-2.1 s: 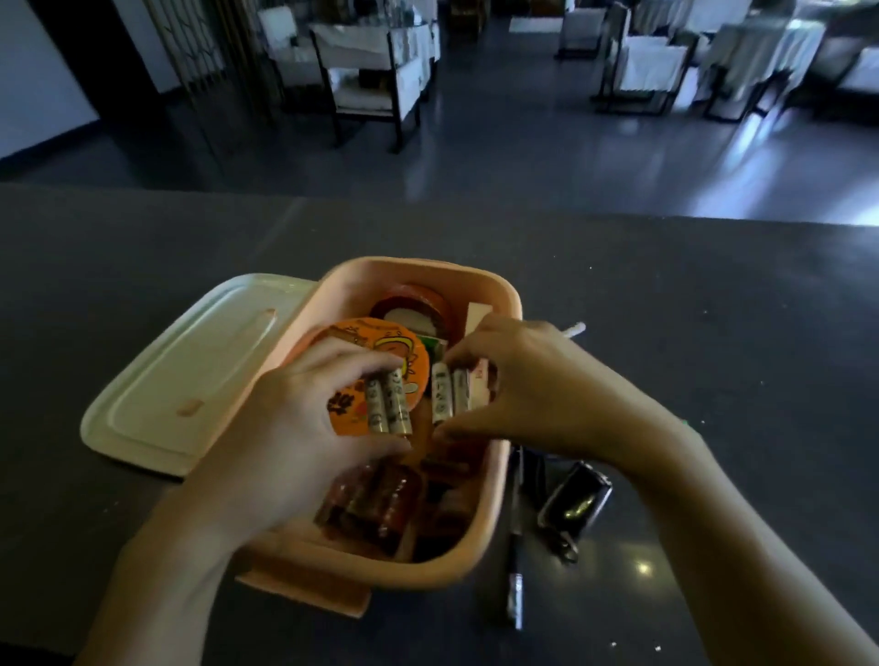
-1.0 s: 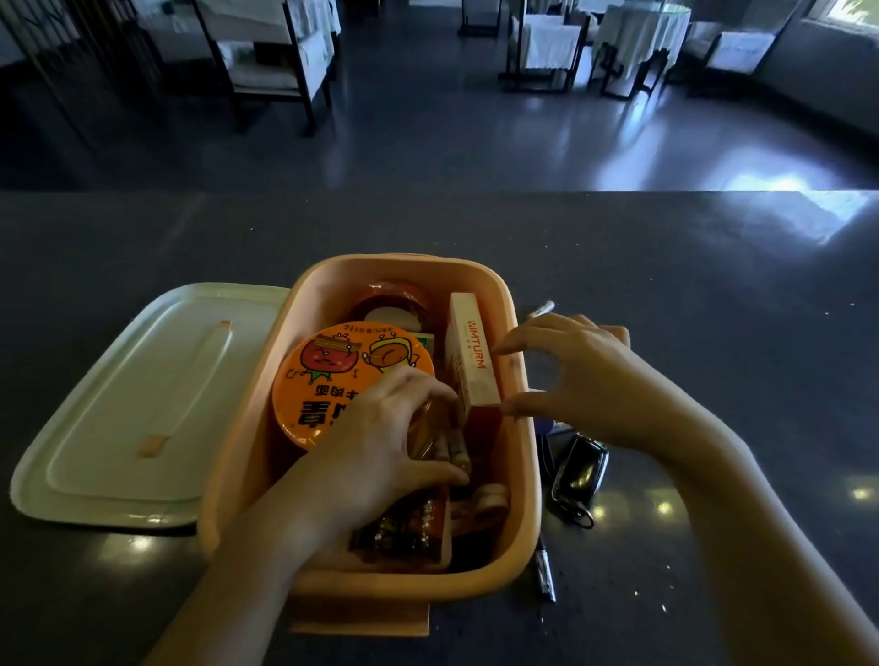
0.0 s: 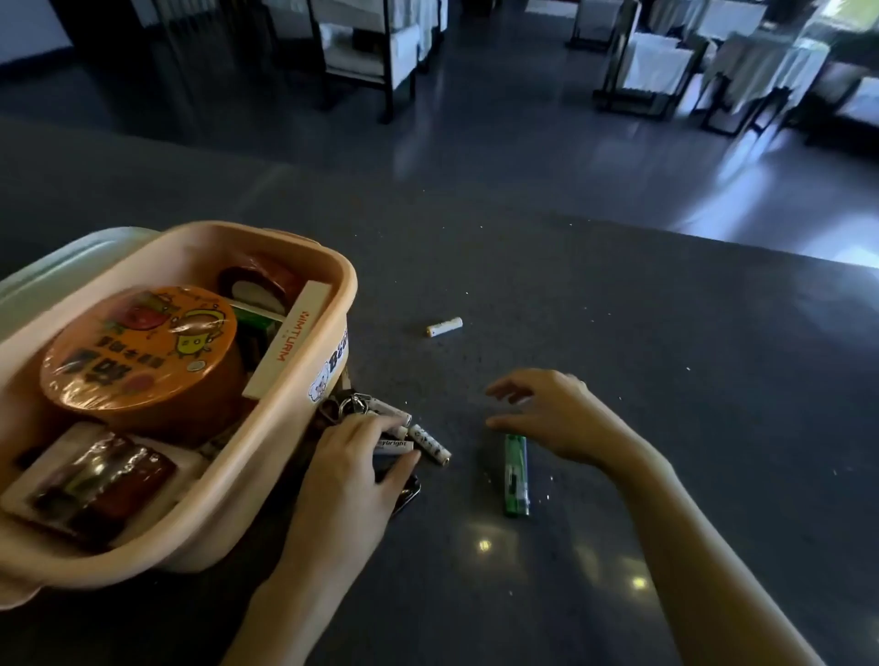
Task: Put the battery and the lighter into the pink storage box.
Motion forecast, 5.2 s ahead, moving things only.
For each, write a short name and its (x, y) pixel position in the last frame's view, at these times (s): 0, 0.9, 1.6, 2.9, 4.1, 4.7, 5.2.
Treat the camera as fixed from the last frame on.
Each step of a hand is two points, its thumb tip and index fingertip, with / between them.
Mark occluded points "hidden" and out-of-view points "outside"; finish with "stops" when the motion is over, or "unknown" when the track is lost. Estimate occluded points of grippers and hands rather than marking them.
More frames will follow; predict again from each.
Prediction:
white battery: (444, 327) (425, 362) (411, 395) (441, 397) (207, 405) hidden hidden
white battery: (390, 411) (390, 411) (399, 403) (429, 405) (200, 410) hidden hidden
pair of white batteries: (393, 439) (393, 439) (391, 418) (410, 413) (87, 349) (192, 443) hidden
left hand: (420, 456)/(412, 427) (397, 423)/(387, 393) (414, 427)/(388, 390) (426, 423)/(407, 378) (75, 399)/(100, 293) (187, 448)/(231, 364) (284, 436)/(307, 359)
right hand: (481, 416)/(482, 389) (424, 373)/(412, 347) (409, 419)/(373, 377) (436, 426)/(407, 384) (175, 439)/(188, 375) (266, 403)/(285, 338) (418, 412)/(423, 374)

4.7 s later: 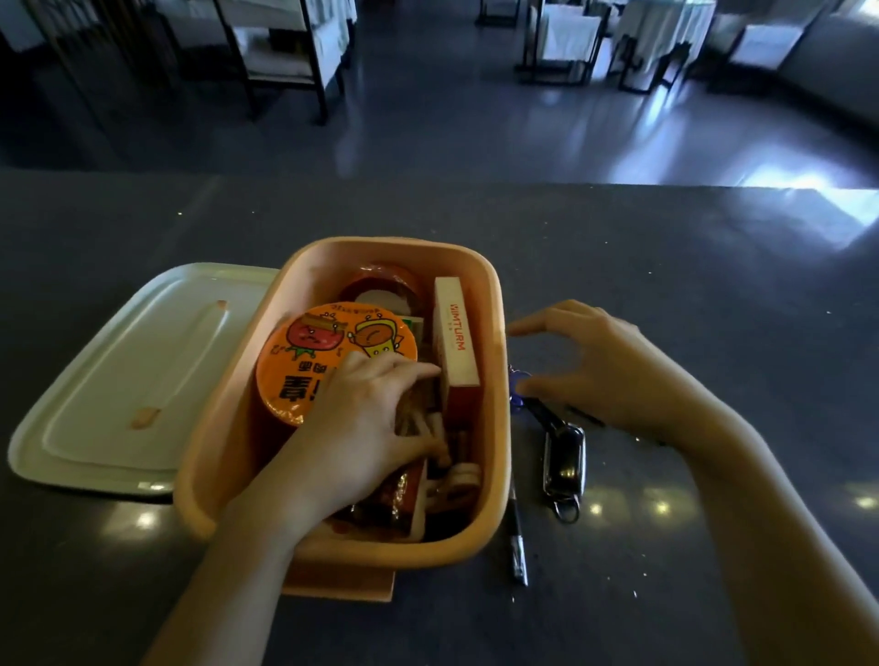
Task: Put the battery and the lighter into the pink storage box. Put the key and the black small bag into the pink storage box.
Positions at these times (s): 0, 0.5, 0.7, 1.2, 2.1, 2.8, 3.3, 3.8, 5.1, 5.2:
white battery: (585, 405) (585, 405) (585, 405) (577, 403) (612, 366) (500, 312) (446, 389) hidden hidden hidden
black and white pen: (516, 542) (516, 542) (516, 542) (516, 542) (571, 442) (422, 324) hidden hidden hidden hidden
green lighter: (655, 415) (655, 415) (655, 415) (655, 415) (655, 415) (655, 415) (655, 415) (655, 415) (548, 319) (472, 338)
small glossy black bag: (563, 464) (563, 464) (563, 464) (563, 464) (563, 464) (563, 464) (563, 464) (563, 464) (506, 405) (404, 402)
left hand: (453, 435)/(450, 357) (603, 390)/(575, 328) (655, 400)/(623, 339) (642, 480)/(565, 429) (552, 469)/(535, 411) (421, 343)/(391, 302) (373, 358)/(358, 299) (455, 389)/(453, 323) (564, 485)/(503, 319) (472, 475)/(412, 317)
right hand: (504, 382)/(495, 323) (586, 371)/(575, 338) (606, 402)/(583, 369) (582, 420)/(549, 383) (627, 392)/(600, 344) (501, 352)/(483, 289) (429, 415)/(422, 350) (538, 349)/(539, 320) (536, 335)/(528, 298) (462, 354)/(452, 311)

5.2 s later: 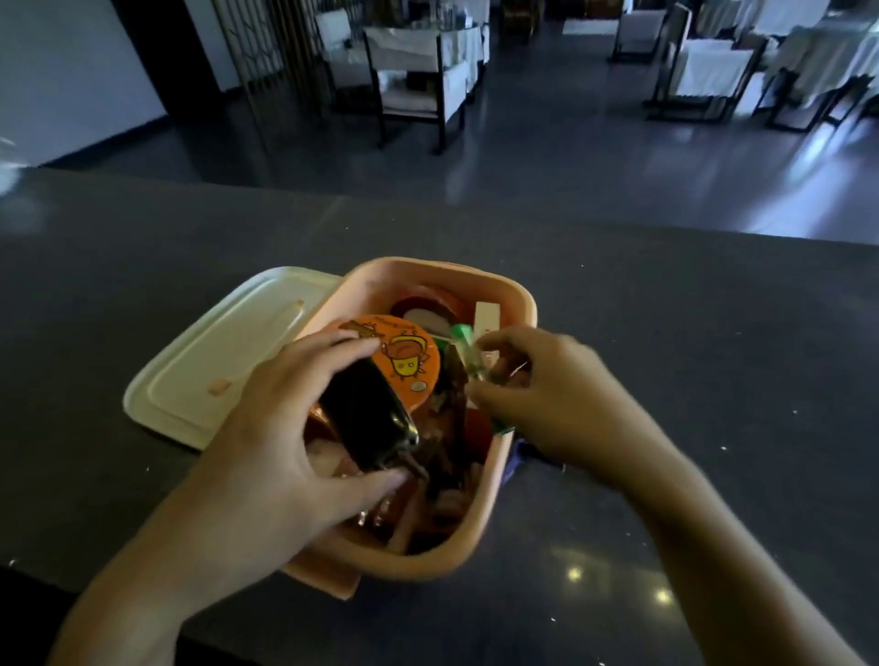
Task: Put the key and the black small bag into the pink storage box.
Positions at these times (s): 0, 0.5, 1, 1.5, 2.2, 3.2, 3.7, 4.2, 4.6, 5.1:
small glossy black bag: (367, 412) (303, 395) (435, 407) (397, 417) hidden hidden hidden hidden hidden hidden
bunch of keys with blue fob: (522, 456) hidden hidden hidden (530, 435) (609, 265) (418, 362) (387, 435) stops
left hand: (416, 496)/(396, 337) (342, 504)/(376, 326) (354, 433)/(358, 308) (369, 446)/(384, 332) (609, 460)/(585, 391) (503, 381)/(476, 314) (324, 390)/(330, 314) stops
right hand: (464, 382)/(465, 339) (387, 349)/(400, 348) (435, 394)/(473, 375) (450, 381)/(469, 339) (524, 444)/(522, 396) (604, 241)/(597, 228) (440, 352)/(444, 344) (388, 397)/(437, 351) (402, 391)/(455, 334) (404, 365)/(470, 326)

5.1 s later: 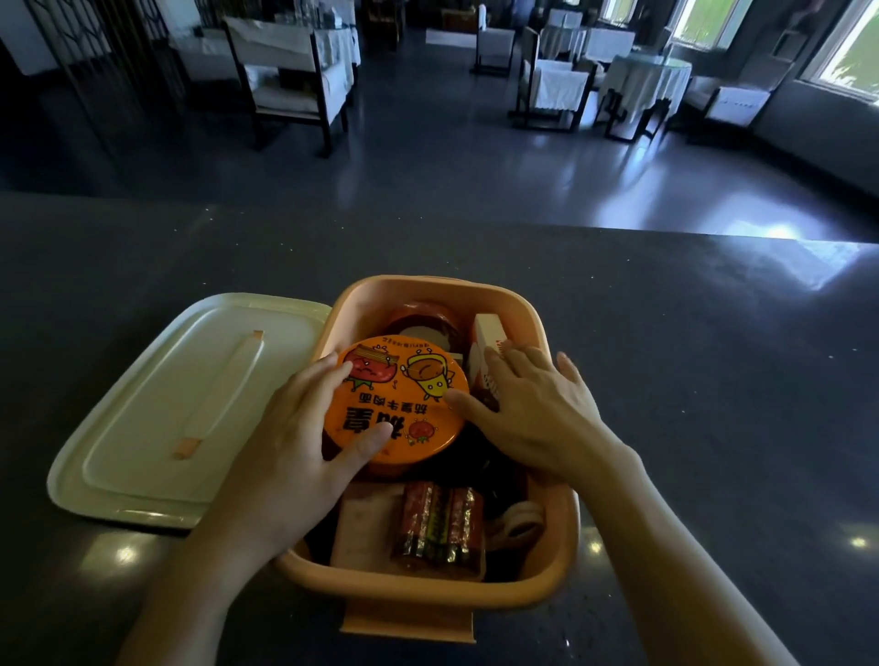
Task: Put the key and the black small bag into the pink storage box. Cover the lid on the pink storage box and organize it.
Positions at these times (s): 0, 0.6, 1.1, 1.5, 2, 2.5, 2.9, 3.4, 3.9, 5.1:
white lid with orange handle: (192, 405) (192, 405) (171, 413) (92, 432) (117, 426) outside outside (54, 446) (6, 398) (380, 416)
left hand: (384, 427)/(357, 344) (316, 425)/(292, 345) (185, 501)/(207, 431) (8, 483)/(50, 443) outside outside outside outside outside (407, 310)/(434, 257)
right hand: (449, 386)/(481, 337) (418, 370)/(449, 304) (60, 408)/(143, 359) (204, 405)/(257, 359) (208, 363)/(271, 324) (143, 204)/(208, 234) (113, 181)/(251, 256) (129, 483)/(218, 365) (85, 392)/(183, 289) (333, 467)/(444, 383)

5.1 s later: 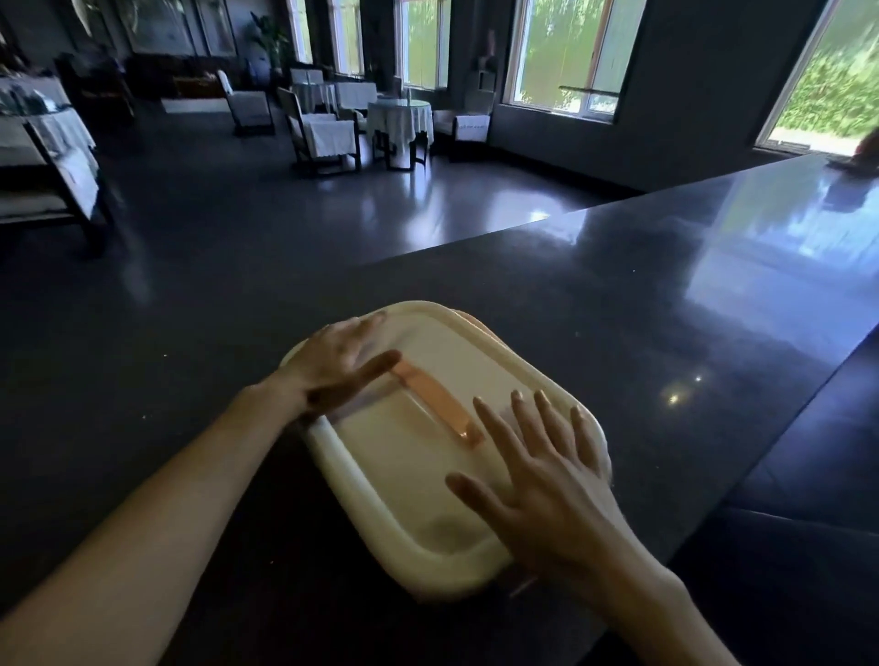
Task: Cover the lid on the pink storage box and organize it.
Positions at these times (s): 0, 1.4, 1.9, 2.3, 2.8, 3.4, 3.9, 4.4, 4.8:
pink storage box: (446, 474) (452, 467) (455, 470) (505, 459) (514, 465) (504, 461) stops
white lid with orange handle: (442, 433) (453, 428) (451, 429) (482, 427) stops
left hand: (399, 350)/(388, 303) (381, 358)/(351, 311) (390, 423)/(299, 365) (383, 439)/(261, 431) (373, 461)/(241, 488) (366, 461)/(311, 456) (381, 455)/(319, 423) (407, 432)/(295, 432) (401, 433)/(297, 427)
right hand: (460, 472)/(484, 381) (561, 426)/(527, 425) (511, 412)/(561, 349) (532, 385)/(555, 312) (540, 352)/(560, 329) (541, 352)/(553, 360) (537, 352)/(553, 351) (527, 356)/(543, 323) (528, 355)/(541, 320)

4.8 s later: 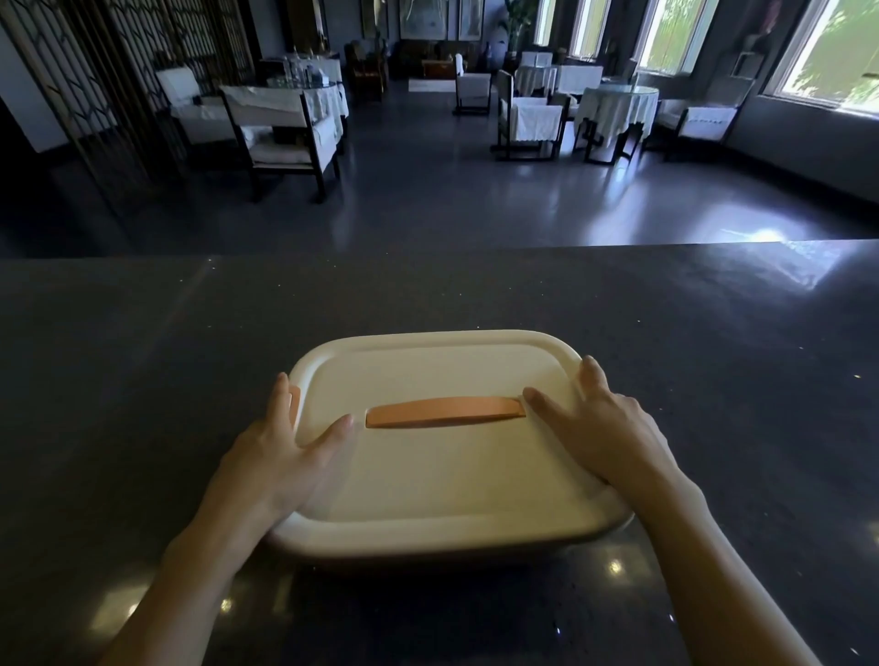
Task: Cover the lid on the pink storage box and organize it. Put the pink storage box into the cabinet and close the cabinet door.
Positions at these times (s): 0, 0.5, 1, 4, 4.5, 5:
pink storage box: (446, 481) (449, 468) (593, 544) hidden hidden hidden
white lid with orange handle: (446, 439) (456, 430) (621, 503) hidden hidden hidden
left hand: (349, 409)/(279, 369) (365, 383)/(323, 329) (542, 404)/(517, 328) unknown
right hand: (533, 386)/(586, 354) (550, 389)/(604, 370) (795, 527)/outside unknown

